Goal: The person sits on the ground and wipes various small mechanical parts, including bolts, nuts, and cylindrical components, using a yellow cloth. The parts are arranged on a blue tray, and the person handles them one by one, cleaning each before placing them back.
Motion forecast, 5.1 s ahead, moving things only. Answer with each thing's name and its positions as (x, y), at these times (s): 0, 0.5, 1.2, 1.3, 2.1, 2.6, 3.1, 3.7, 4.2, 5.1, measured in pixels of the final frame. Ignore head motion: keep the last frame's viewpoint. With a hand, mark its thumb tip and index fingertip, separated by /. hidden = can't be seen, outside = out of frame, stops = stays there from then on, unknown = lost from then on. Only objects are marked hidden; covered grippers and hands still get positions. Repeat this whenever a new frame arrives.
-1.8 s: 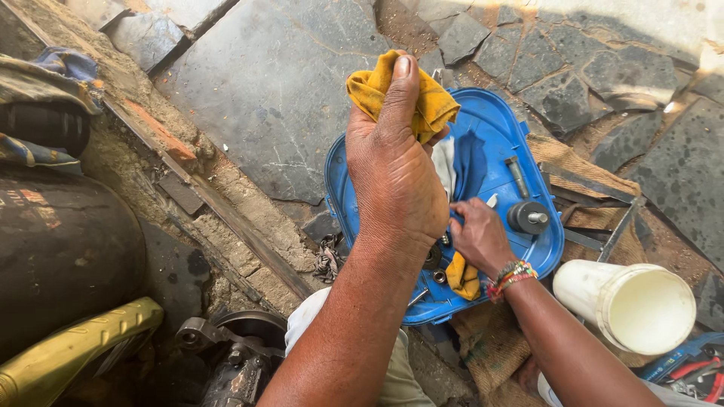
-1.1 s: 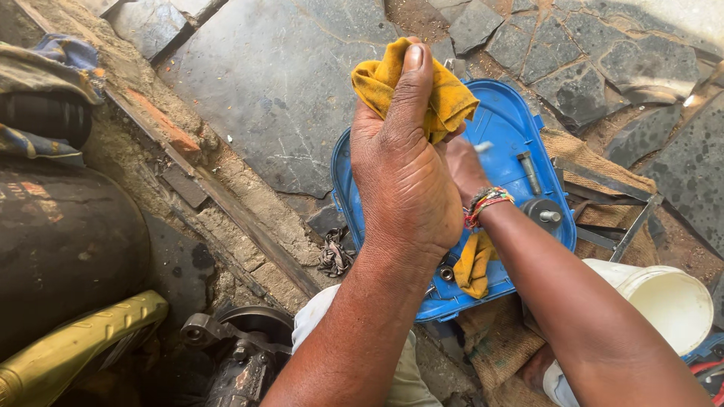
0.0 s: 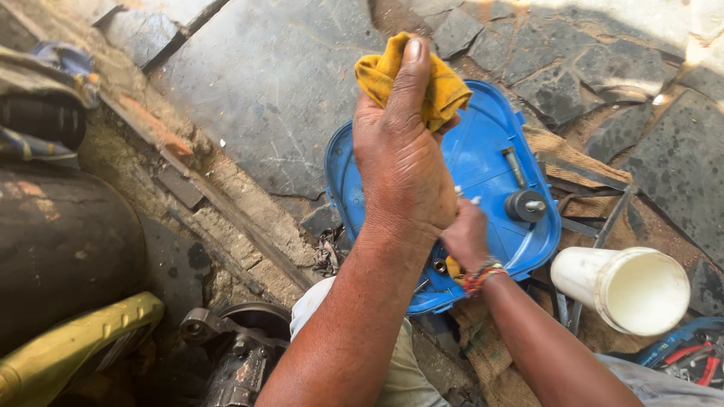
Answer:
yellow wiping cloth: (421, 81) (420, 82) (424, 81) (423, 82) (429, 89) (438, 90) (443, 80) (453, 88) (467, 102) (467, 105)
blue and white rag: (464, 198) (469, 164) (471, 212) (463, 209) (460, 172) (463, 197) (467, 227) stops
small crumpled yellow rag: (454, 268) (454, 268) (454, 268) (456, 265) (474, 247) (482, 239) (463, 266) (451, 242) (466, 254) (466, 254)
left hand: (412, 50)/(421, 56) (413, 48)/(428, 57) (414, 46)/(420, 53) (415, 45)/(422, 53) (416, 57)/(426, 53) (428, 58)/(438, 67) (456, 45)/(410, 31) (440, 59)/(432, 42) (431, 65)/(446, 52) (435, 64)/(454, 62)
right hand: (426, 216)/(439, 201) (425, 181)/(428, 169) (455, 220)/(457, 207) (441, 230)/(437, 216) (413, 194)/(417, 164) (434, 232)/(430, 223) (461, 277)/(460, 257) (456, 250)/(452, 234) (435, 301)/(426, 272) (430, 269)/(439, 257)

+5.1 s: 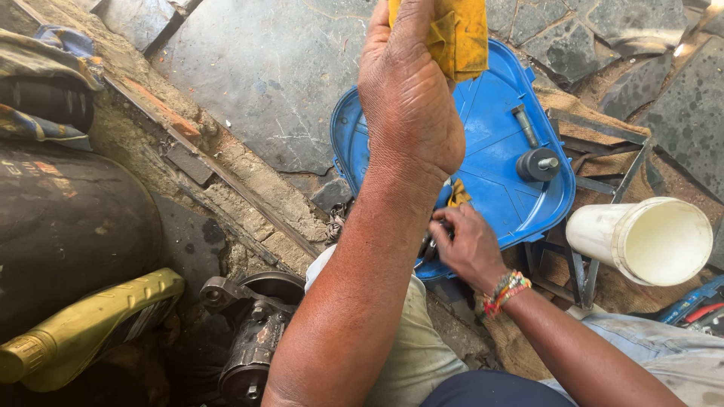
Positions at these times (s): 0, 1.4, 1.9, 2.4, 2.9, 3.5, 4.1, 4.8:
yellow wiping cloth: (450, 34) (568, 108) (578, 127) (579, 135) (617, 144) (570, 136) (584, 135) (583, 128)
silver barbed hose fitting: hidden (599, 120) (602, 125) (606, 124) (600, 132) (594, 140) (607, 150) hidden
left hand: outside (570, 88)/(579, 102) (596, 118)/(590, 91) (597, 120)/(595, 117) (623, 126)/(625, 124) (592, 124)/(586, 114) (610, 122)/(600, 116) (611, 118)/(601, 107)
right hand: (430, 230)/(439, 219) (592, 136)/(600, 108) (618, 134)/(621, 111) (616, 135)/(621, 116) (579, 140)/(566, 172) (580, 151)/(580, 131) (592, 159)/(589, 151) (591, 134)/(566, 171)

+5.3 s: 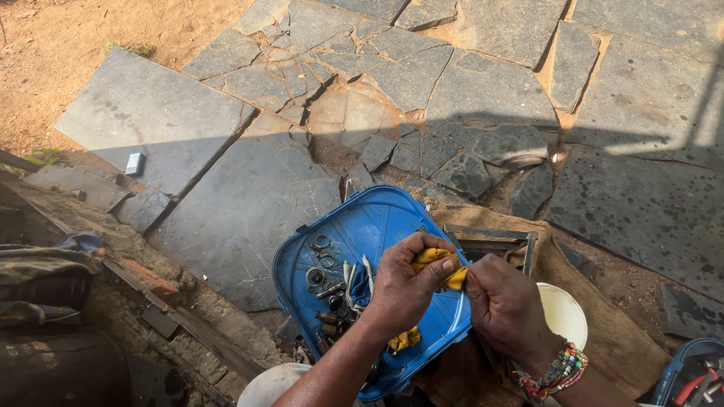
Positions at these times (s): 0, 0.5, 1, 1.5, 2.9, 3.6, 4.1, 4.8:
yellow wiping cloth: (440, 268) (442, 268) (466, 276) (486, 257) (479, 250) (467, 260) (471, 265) (463, 268)
silver barbed hose fitting: hidden hidden (466, 248) (440, 243) (449, 254) stops
left hand: (454, 264)/(453, 258) (452, 263)/(450, 253) (474, 279)/(446, 232) (431, 243)/(430, 235) (434, 240)/(439, 266) (458, 262)/(446, 270) (453, 262)/(446, 253) (454, 256)/(443, 280)
right hand: (462, 275)/(464, 273) (471, 264)/(458, 288) (485, 256)/(459, 257) (492, 253)/(485, 241) (480, 256)/(472, 232) (468, 250)/(455, 247) (469, 284)/(464, 236) (461, 271)/(462, 259)

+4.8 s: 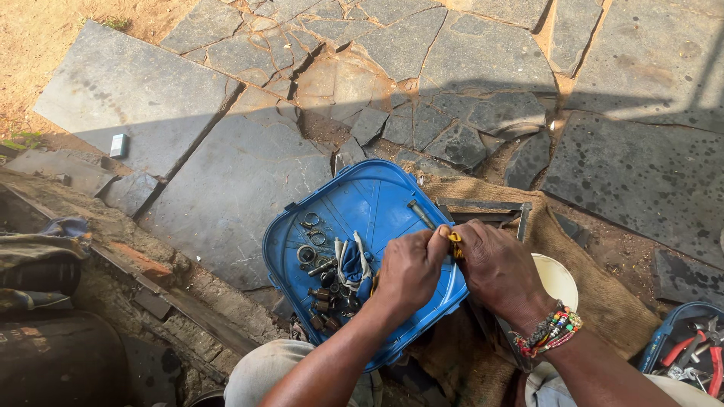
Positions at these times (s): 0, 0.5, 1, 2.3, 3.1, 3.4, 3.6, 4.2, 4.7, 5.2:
yellow wiping cloth: (456, 244) (465, 236) (488, 233) (478, 266) (473, 267) (479, 281) (483, 289) (460, 314) (481, 251) (465, 258)
silver barbed hose fitting: (445, 229) (447, 230) (454, 244) (449, 257) (449, 257) (442, 276) (449, 288) (439, 242) (440, 234) (443, 255)
left hand: (447, 232)/(436, 257) (454, 241)/(446, 221) (461, 249)/(456, 235) (443, 232)/(447, 252) (441, 235)/(441, 250) (461, 286)/(446, 279) (462, 305)/(447, 289) (438, 256)/(449, 220) (437, 244)/(440, 222) (445, 235)/(431, 258)
right hand: (454, 247)/(455, 236) (459, 254)/(448, 244) (482, 223)/(480, 216) (459, 269)/(466, 249) (458, 274)/(455, 242) (467, 294)/(452, 274) (472, 292)/(456, 279) (451, 298)/(449, 304) (492, 253)/(471, 218) (467, 268)/(455, 243)

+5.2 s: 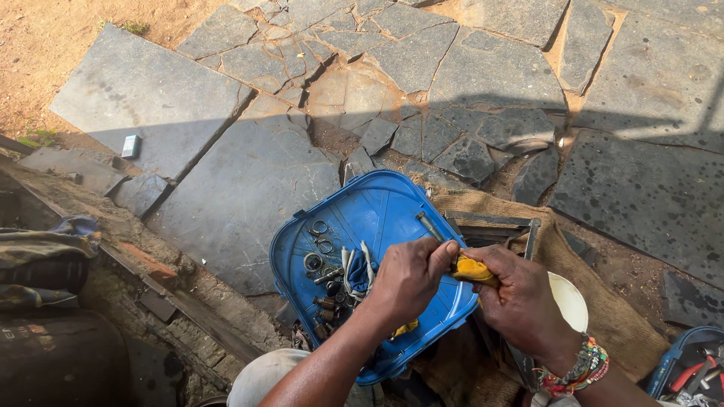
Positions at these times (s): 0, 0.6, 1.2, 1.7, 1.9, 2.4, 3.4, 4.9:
yellow wiping cloth: (474, 269) (499, 276) (474, 267) (491, 258) (486, 269) (490, 260) (533, 308) (444, 275)
silver barbed hose fitting: (452, 266) (455, 249) (464, 261) (469, 268) hidden hidden hidden (341, 256)
left hand: (455, 246)/(440, 268) (470, 268)/(476, 240) (471, 286)/(451, 261) (475, 268)/(456, 268) (464, 256)/(458, 285) (458, 246)/(459, 253) unknown
right hand: (475, 280)/(464, 254) (489, 262)/(472, 258) (473, 274)/(467, 255) (484, 256)/(473, 254) (474, 273)/(476, 259) (484, 259)/(477, 250) (504, 294)/(498, 282) (428, 238)/(435, 239)

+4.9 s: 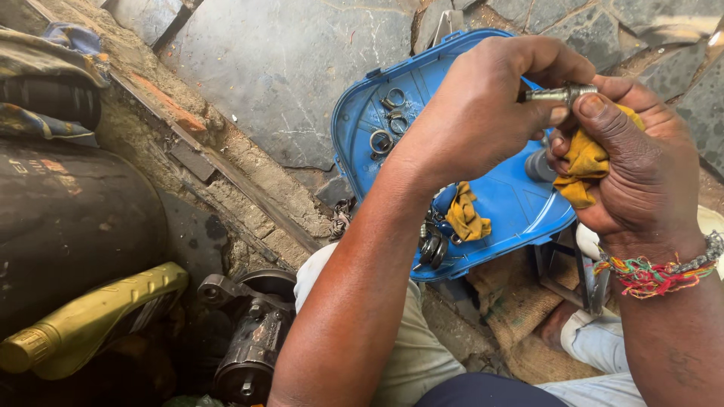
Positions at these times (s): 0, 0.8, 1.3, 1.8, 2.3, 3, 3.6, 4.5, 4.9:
yellow wiping cloth: (590, 156) (507, 157) (474, 158) (560, 127) (504, 76) (448, 144) (487, 132) (578, 105) (634, 110)
silver barbed hose fitting: (561, 94) hidden hidden (496, 72) (482, 57) (487, 50) stops
left hand: (564, 115)/(586, 70) outside outside/(476, 31) (534, 56)/(488, 25) outside outside outside (615, 102)/(617, 109) (648, 113)/(644, 88)
right hand: (590, 100)/(589, 104) (423, 200)/(433, 201) (445, 155)/(449, 147) (517, 106)/(525, 86) (485, 76)/(496, 64) (431, 140)/(432, 135) (424, 130)/(425, 115) (584, 156)/(574, 150) (624, 133)/(625, 119)

